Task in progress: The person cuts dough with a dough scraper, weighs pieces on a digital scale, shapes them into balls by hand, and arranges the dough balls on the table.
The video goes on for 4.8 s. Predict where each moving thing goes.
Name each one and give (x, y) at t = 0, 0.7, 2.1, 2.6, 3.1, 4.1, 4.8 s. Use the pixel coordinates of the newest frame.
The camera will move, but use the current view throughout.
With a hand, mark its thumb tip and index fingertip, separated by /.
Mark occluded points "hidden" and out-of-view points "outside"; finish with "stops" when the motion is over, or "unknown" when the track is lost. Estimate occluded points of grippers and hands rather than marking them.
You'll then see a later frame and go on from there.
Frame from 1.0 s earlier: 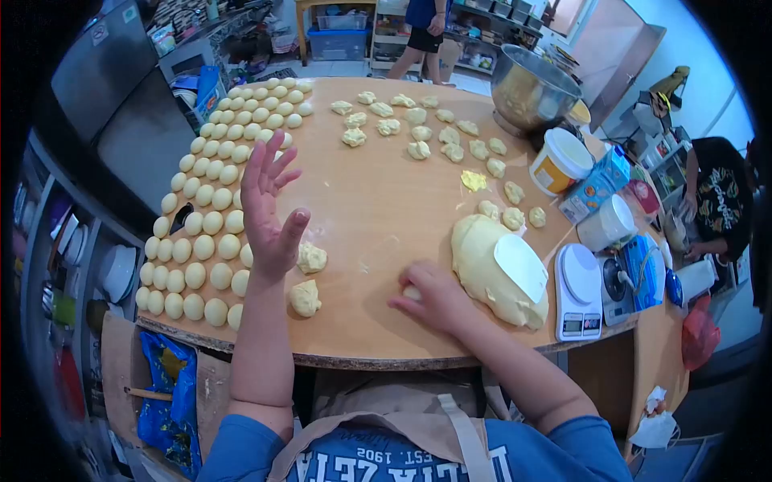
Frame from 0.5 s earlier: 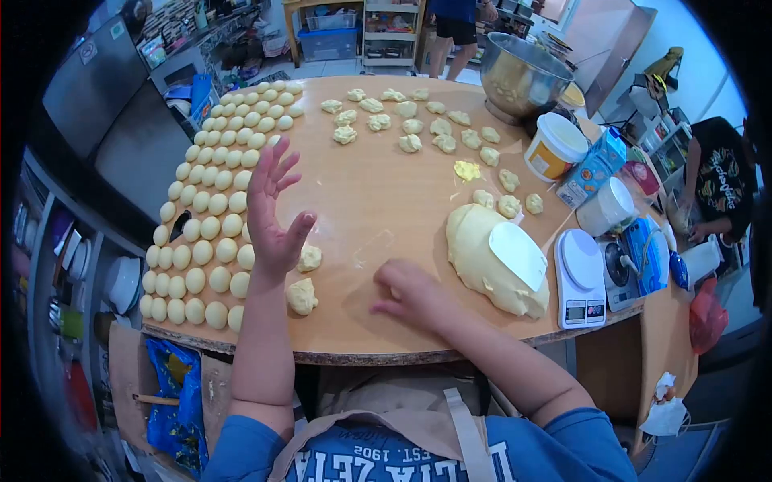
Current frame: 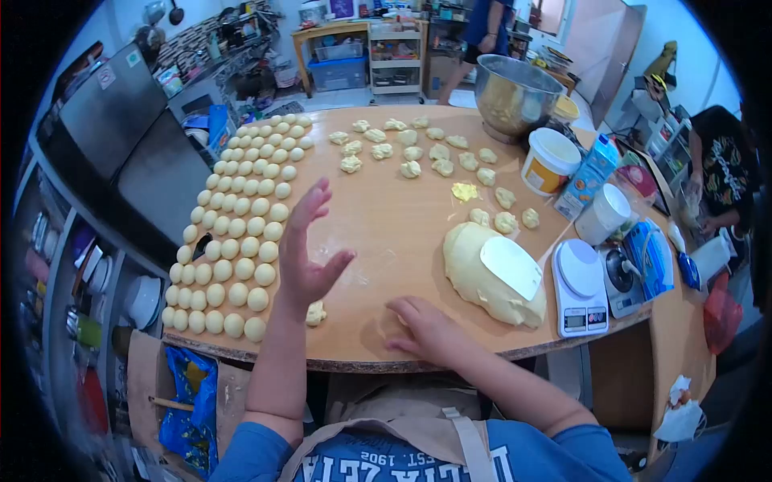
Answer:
smooth round dough ball: (399, 318) (428, 322) (442, 332) (425, 330) (408, 320) (309, 124) (312, 126)
left hand: (353, 252)/(315, 188) (403, 326)/(424, 306) (426, 330)/(440, 307) (417, 338)/(423, 309) (400, 336)/(405, 299) (311, 129)/(307, 114) (333, 131)/(335, 125)
right hand: (392, 342)/(395, 309) (448, 352)/(458, 323) (463, 340)/(455, 335) (452, 336)/(443, 328) (429, 326)/(418, 320) (379, 295)/(378, 261) (378, 296)/(378, 263)

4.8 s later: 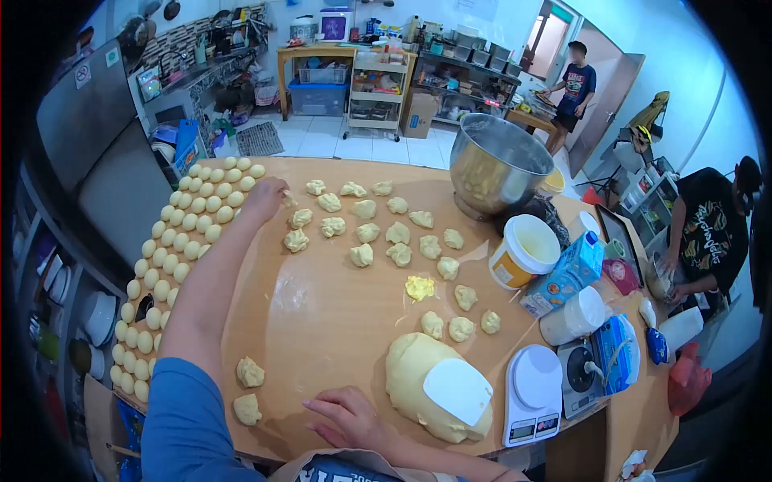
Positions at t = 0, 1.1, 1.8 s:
rough lump of dough: (287, 198) (340, 423) (340, 421)
left hand: (283, 194)/(286, 186) (328, 429)/(333, 417) (323, 425)/(331, 409)
right hand: (309, 426)/(307, 402) (370, 396)/(379, 380) (358, 402)/(365, 385)

